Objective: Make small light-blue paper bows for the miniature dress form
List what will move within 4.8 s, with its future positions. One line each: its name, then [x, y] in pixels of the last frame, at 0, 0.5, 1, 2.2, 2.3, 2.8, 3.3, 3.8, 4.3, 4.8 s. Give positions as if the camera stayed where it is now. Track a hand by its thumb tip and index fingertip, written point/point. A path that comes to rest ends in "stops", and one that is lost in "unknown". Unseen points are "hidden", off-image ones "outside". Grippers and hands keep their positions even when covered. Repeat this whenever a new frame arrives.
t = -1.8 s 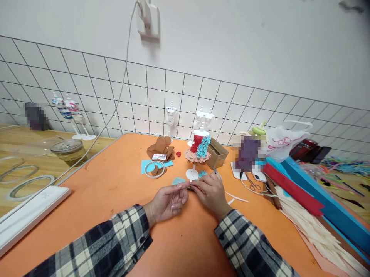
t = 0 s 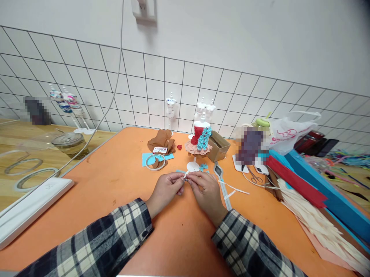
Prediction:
narrow light-blue adhesive paper strip: [185, 178] [187, 182] [188, 183] [188, 185] [188, 185] [187, 185] [189, 184] [190, 180] [192, 182] [192, 181]
left hand: [186, 179]/[189, 183] [186, 185]/[187, 189] [187, 186]/[191, 186] [188, 189]/[191, 192] [188, 189]/[190, 192] [187, 184]/[187, 188] [187, 185]/[188, 190] [184, 180]/[188, 173] [190, 185]/[192, 182] [189, 184]/[191, 181]
right hand: [190, 180]/[186, 177] [190, 182]/[188, 182] [196, 178]/[194, 180] [223, 143]/[220, 142] [225, 143]/[220, 140] [192, 186]/[186, 176] [192, 183]/[188, 181] [198, 181]/[195, 181] stops

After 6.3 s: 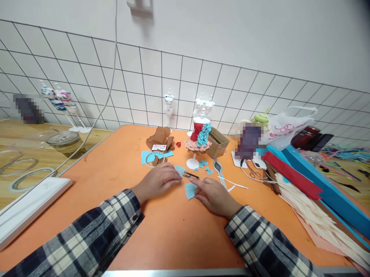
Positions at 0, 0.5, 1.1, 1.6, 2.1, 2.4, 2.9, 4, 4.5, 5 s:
left hand: [178, 181]/[183, 180] [193, 200]/[192, 200] [193, 195]/[194, 199] stops
right hand: [198, 194]/[189, 180] [200, 196]/[195, 176] [199, 196]/[194, 180] [199, 195]/[193, 181] [198, 195]/[193, 183] [198, 195]/[193, 185] [198, 194]/[194, 181] [199, 194]/[197, 186] stops

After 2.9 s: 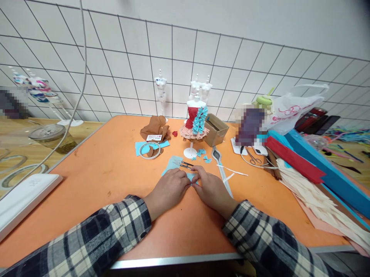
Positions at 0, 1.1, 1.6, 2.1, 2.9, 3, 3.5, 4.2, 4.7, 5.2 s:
light-blue paper piece for a bow: [190, 178] [191, 178] [192, 182] [194, 183] [185, 165] [185, 166] [187, 168] [190, 168] [191, 178] [188, 188]
left hand: [191, 184]/[190, 187] [191, 183]/[192, 186] [191, 184]/[191, 187] [191, 184]/[191, 188] [183, 169]/[183, 172] [184, 169]/[183, 172] [185, 171]/[184, 175] [185, 173]/[188, 176] [182, 175]/[187, 179] [179, 185]/[185, 187]
right hand: [195, 184]/[191, 171] [196, 184]/[194, 175] [196, 183]/[193, 174] [196, 184]/[193, 173] [192, 175]/[193, 175] [187, 173]/[189, 175] [185, 173]/[186, 177] [187, 174]/[190, 178] [187, 178]/[187, 179] [190, 175]/[187, 182]

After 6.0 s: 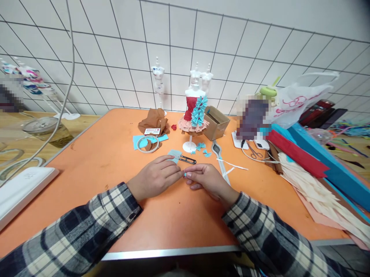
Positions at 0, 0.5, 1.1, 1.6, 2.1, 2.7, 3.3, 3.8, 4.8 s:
light-blue paper piece for a bow: [186, 175] [184, 173] [185, 175] [179, 181] [188, 176] [188, 173] [189, 172] [184, 170] [180, 173]
left hand: [178, 174]/[185, 175] [181, 173]/[184, 174] [184, 176]/[184, 178] [182, 178]/[182, 177] [187, 177]/[185, 180] [184, 173]/[185, 176] [183, 173]/[185, 175] [180, 171]/[183, 172] [182, 175]/[184, 174]
right hand: [185, 174]/[184, 173] [188, 174]/[183, 173] [187, 174]/[184, 174] [192, 181]/[182, 182] [187, 177]/[186, 176] [189, 172]/[185, 168] [188, 175]/[185, 168] [189, 170]/[187, 167] [197, 159]/[194, 158]

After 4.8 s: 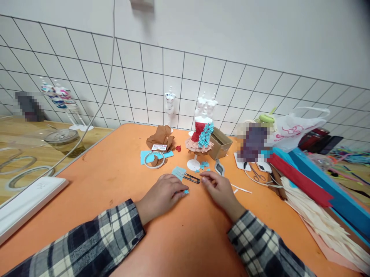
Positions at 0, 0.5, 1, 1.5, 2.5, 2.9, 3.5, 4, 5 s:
narrow light-blue adhesive paper strip: hidden hidden [188, 180] [185, 178] [194, 178] [195, 179] [193, 180] [193, 178] [196, 182]
left hand: [187, 194]/[189, 193] [185, 196]/[187, 200] [185, 184]/[186, 183] [181, 179]/[182, 181] [192, 175]/[192, 177] [194, 178]/[193, 179] [190, 181]/[191, 182] [191, 181]/[192, 182] [195, 186]/[195, 192]
right hand: [203, 179]/[199, 177] [201, 170]/[199, 171] [194, 181]/[192, 181] [192, 185]/[188, 179] [199, 177]/[192, 176] [197, 178]/[192, 177] [191, 183]/[188, 174] [194, 178]/[194, 178] [202, 173]/[202, 165]

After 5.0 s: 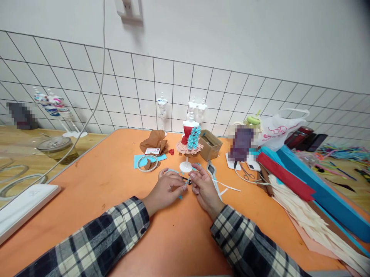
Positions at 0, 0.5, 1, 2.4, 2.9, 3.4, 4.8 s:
light-blue paper piece for a bow: [180, 198] [180, 198] [180, 198] [180, 198] [180, 198] [180, 197] [184, 180]
narrow light-blue adhesive paper strip: [187, 183] [190, 191] [185, 186] [184, 189] [185, 190] [186, 195] [183, 190]
left hand: [186, 187]/[186, 193] [190, 192]/[185, 186] [187, 183]/[186, 188] [186, 185]/[184, 191] [186, 187]/[185, 190] [176, 197]/[176, 197] [180, 183]/[181, 182]
right hand: [191, 174]/[192, 166] [188, 178]/[189, 170] [192, 175]/[190, 174] [184, 184]/[182, 183] [183, 185]/[185, 185] [183, 187]/[185, 188] [180, 183]/[184, 184]

